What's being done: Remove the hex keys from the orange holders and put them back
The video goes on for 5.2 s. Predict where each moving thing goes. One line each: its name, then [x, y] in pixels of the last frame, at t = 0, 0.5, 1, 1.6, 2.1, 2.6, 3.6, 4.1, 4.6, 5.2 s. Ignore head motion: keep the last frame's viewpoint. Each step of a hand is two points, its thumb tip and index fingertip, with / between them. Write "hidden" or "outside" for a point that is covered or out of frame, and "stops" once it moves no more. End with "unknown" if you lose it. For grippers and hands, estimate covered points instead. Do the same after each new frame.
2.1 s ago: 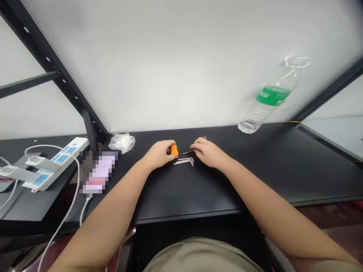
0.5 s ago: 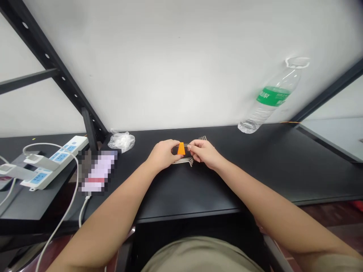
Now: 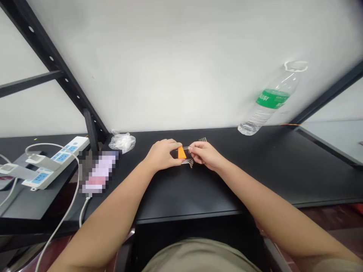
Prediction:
orange hex key holder: [181, 153] [173, 147] [175, 148] [176, 149] [174, 148] [173, 147] [180, 152] [175, 148] stops
large silver hex key: hidden hidden hidden hidden hidden hidden hidden [187, 154] [189, 146] [188, 151]
left hand: [184, 161]/[184, 148] [176, 154]/[175, 143] [178, 154]/[177, 144] [179, 155]/[178, 144] [177, 154]/[176, 145] [175, 154]/[175, 145] [182, 159]/[183, 147] [176, 153]/[178, 140] [177, 152]/[178, 141] [179, 154]/[181, 144]
right hand: [188, 148]/[192, 153] [191, 156]/[197, 160] [196, 157]/[193, 157] [190, 162]/[190, 160] [193, 161]/[192, 162] [196, 150]/[193, 152] [183, 155]/[187, 159] [193, 158]/[191, 159] [196, 149]/[195, 150] [193, 151]/[193, 151]

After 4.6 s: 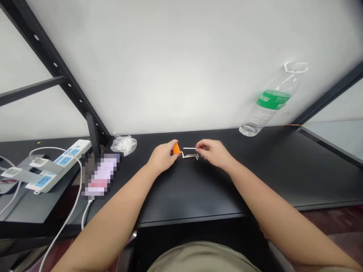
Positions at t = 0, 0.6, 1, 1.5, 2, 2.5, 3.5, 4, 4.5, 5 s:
orange hex key holder: [176, 149] [179, 151] [179, 151] [180, 152] [182, 155] [179, 151] [178, 150] [179, 151] [184, 157] [178, 151]
largest silver hex key: [182, 154] [184, 156] [184, 156] [186, 158] [188, 160] [185, 157] [184, 156] [185, 157] [190, 163] [185, 157]
large silver hex key: [190, 148] [189, 153] [189, 152] [190, 154] [189, 156] [185, 152] [188, 153] [188, 151] [186, 151] [184, 151]
left hand: [178, 154]/[179, 143] [180, 156]/[182, 146] [180, 156]/[181, 144] [181, 157]/[183, 145] [184, 160]/[187, 149] [180, 156]/[181, 144] [178, 157]/[183, 145] [180, 157]/[184, 145] [185, 162]/[188, 154] [179, 157]/[182, 145]
right hand: [197, 151]/[196, 152] [194, 153]/[195, 153] [196, 151]/[196, 152] [196, 155]/[196, 156] [191, 154]/[193, 156] [189, 154]/[186, 156] [193, 154]/[194, 155] [194, 150]/[196, 152] [188, 155]/[190, 157] [193, 154]/[192, 154]

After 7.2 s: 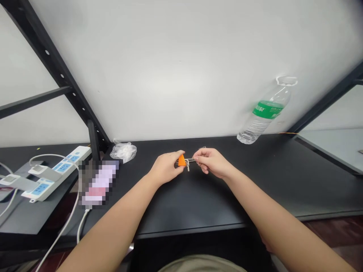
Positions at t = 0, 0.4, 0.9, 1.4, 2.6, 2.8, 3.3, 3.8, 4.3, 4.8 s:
left hand: [182, 166]/[186, 154] [181, 166]/[185, 154] [182, 165]/[185, 153] [183, 166]/[187, 156] [177, 163]/[179, 150] [177, 164]/[180, 151] [176, 164]/[181, 151] [181, 164]/[184, 150] [181, 166]/[186, 153] [182, 165]/[186, 153]
right hand: [194, 157]/[196, 159] [195, 157]/[196, 159] [196, 156]/[198, 157] [188, 158]/[192, 162] [197, 164]/[195, 163] [197, 164]/[195, 164] [200, 167]/[200, 168] [194, 163]/[191, 160] [194, 162]/[193, 162] [196, 156]/[195, 157]

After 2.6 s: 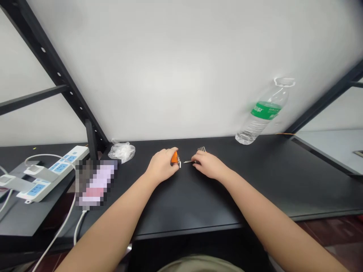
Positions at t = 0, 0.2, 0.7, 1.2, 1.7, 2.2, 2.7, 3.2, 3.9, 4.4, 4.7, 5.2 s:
orange hex key holder: [175, 158] [175, 159] [176, 159] [179, 159] [180, 161] [181, 160] [181, 160] [180, 160] [184, 167] [180, 162] [176, 159] [174, 158]
largest silver hex key: [180, 165] [181, 166] [181, 166] [185, 167] [186, 168] [187, 168] [187, 168] [187, 168] [190, 173] [185, 168] [182, 165] [179, 166]
left hand: [175, 164]/[178, 151] [176, 165]/[179, 151] [175, 165]/[180, 152] [179, 165]/[183, 151] [180, 167]/[185, 154] [181, 166]/[185, 154] [181, 167]/[184, 155] [181, 166]/[184, 154] [184, 170]/[188, 160] [180, 165]/[182, 154] [177, 165]/[179, 151] [174, 164]/[178, 153]
right hand: [196, 165]/[193, 164] [196, 165]/[194, 165] [199, 168]/[199, 169] [192, 165]/[190, 161] [193, 163]/[192, 163] [195, 157]/[193, 158] [193, 158]/[192, 160] [194, 157]/[193, 158] [192, 161]/[194, 163] [185, 159]/[181, 161] [190, 162]/[186, 160] [197, 170]/[197, 172]

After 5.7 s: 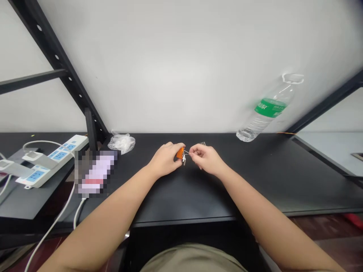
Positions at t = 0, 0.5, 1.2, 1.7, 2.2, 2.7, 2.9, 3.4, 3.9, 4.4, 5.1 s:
left hand: [181, 159]/[186, 149] [181, 160]/[187, 150] [180, 161]/[185, 150] [182, 164]/[186, 156] [181, 161]/[185, 150] [184, 164]/[190, 157] [183, 161]/[187, 149] [180, 161]/[180, 149] [180, 163]/[183, 154] stops
right hand: [191, 155]/[191, 156] [192, 153]/[191, 156] [194, 152]/[189, 155] [192, 154]/[189, 158] [193, 149]/[193, 150] [189, 155]/[186, 155] [187, 156]/[182, 153] [194, 157]/[192, 158] [198, 164]/[197, 164] [200, 164]/[200, 164] [196, 159]/[195, 160]

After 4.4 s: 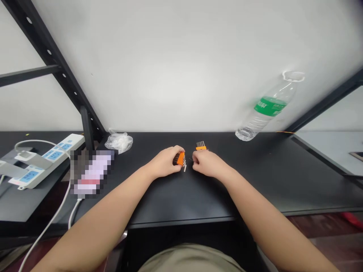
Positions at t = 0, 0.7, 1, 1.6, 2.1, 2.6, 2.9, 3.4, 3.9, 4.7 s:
orange hex key holder: [181, 159] [180, 158] [179, 159] [180, 157] [180, 157] [179, 157] [178, 157] [175, 156] [172, 153] [165, 146]
orange holder with hex key set: [201, 147] [201, 147] [201, 147] [201, 147] [201, 147] [201, 147] [201, 147] [200, 147] [185, 155] [182, 156]
largest silver hex key: [185, 168] [184, 167] [183, 167] [186, 166] [185, 166] [185, 164] [183, 163] [181, 162] hidden hidden
left hand: [180, 167]/[185, 155] [180, 166]/[184, 154] [178, 165]/[184, 154] [180, 164]/[184, 153] [179, 164]/[184, 153] [179, 162]/[180, 153] [178, 162]/[180, 152] [177, 162]/[178, 152] [178, 161]/[182, 153] [185, 155]/[182, 153]
right hand: [198, 165]/[198, 165] [194, 160]/[193, 161] [192, 157]/[192, 160] [190, 153]/[192, 156] [190, 153]/[192, 156] [186, 150]/[184, 155] [182, 162]/[176, 154] [201, 153]/[201, 148] [188, 158]/[187, 160] [185, 150]/[185, 155]

